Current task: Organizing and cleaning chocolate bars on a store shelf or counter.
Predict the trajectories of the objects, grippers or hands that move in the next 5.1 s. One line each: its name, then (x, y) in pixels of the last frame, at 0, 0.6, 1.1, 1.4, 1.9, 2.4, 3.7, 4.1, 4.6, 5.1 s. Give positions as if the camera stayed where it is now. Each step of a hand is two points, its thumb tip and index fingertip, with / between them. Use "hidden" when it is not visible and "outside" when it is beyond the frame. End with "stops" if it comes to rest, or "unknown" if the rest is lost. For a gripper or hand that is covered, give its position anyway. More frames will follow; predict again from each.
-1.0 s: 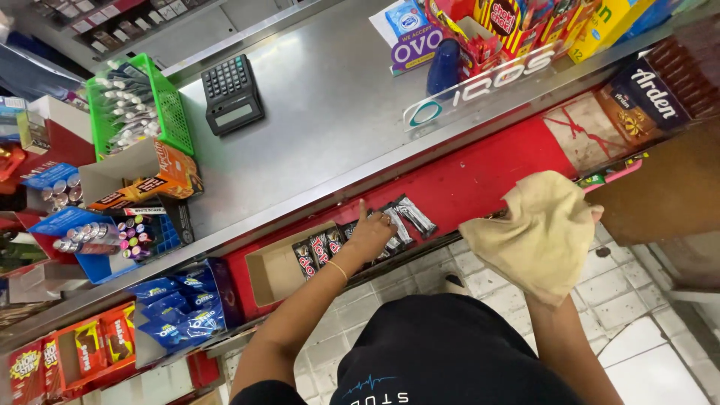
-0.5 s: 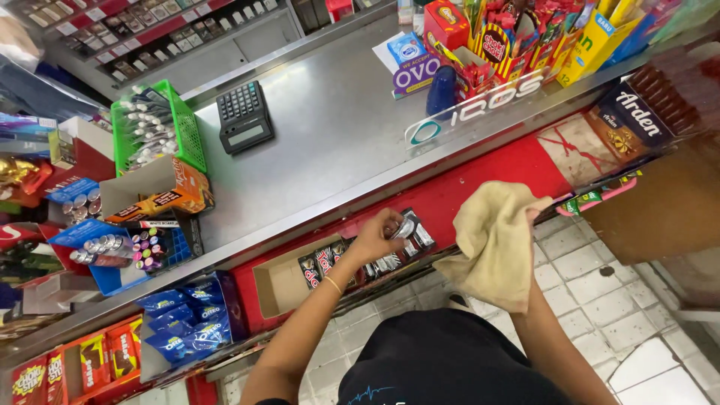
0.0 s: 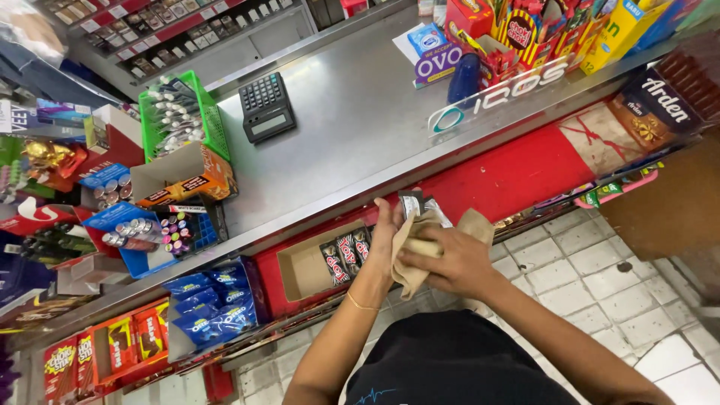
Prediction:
beige cleaning cloth: (425, 247) (429, 217) (452, 238) (378, 275) (409, 256) (388, 265) (454, 241) (466, 253) (463, 256) (531, 252)
black TOP chocolate bar: (408, 215) (391, 252) (360, 264) (359, 266) (363, 277) (362, 287) (326, 264) (320, 263) (321, 260) (309, 250)
left hand: (377, 196)/(401, 204) (377, 229)/(398, 232) (355, 244)/(356, 238) (346, 242)/(365, 246) (328, 251)/(369, 247) (339, 253)/(377, 261) (327, 246)/(324, 250) (325, 253)/(316, 250) (325, 264)/(311, 250) (336, 244)/(337, 236)
right hand: (417, 276)/(406, 254) (433, 222)/(428, 202) (460, 228)/(448, 220) (383, 297)/(371, 278) (402, 269)/(394, 243) (391, 281)/(378, 266) (462, 235)/(464, 229) (481, 247)/(477, 241) (476, 252)/(472, 243) (452, 242)/(575, 219)

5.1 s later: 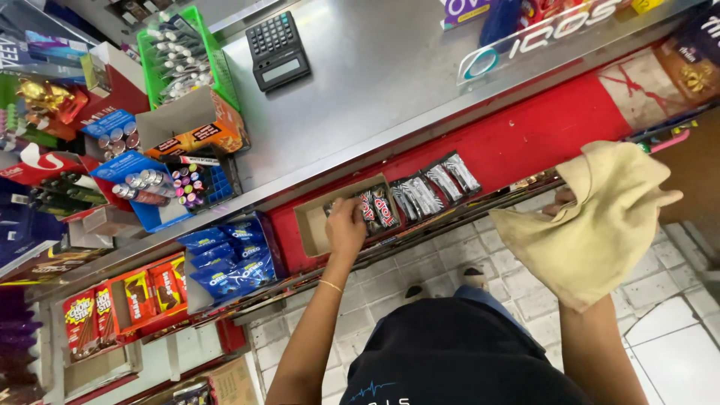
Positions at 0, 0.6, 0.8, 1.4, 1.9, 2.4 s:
beige cleaning cloth: (594, 219) (685, 233) (670, 230) (561, 205) (549, 185) (551, 175)
black TOP chocolate bar: (335, 213) (359, 228) stops
black TOP chocolate bar: (461, 173) (463, 177) (473, 178) (520, 182) (527, 208) (504, 208)
left hand: (358, 208)/(360, 200) (475, 192)/(454, 181) (473, 191)/(459, 176) (490, 171)/(495, 163) (493, 192)/(502, 182) (474, 210)/(479, 195)
right hand: (497, 207)/(657, 183) (593, 214)/outside (643, 214)/(703, 198) (554, 207)/(555, 187) (544, 192)/(537, 169) (548, 190)/(543, 159)

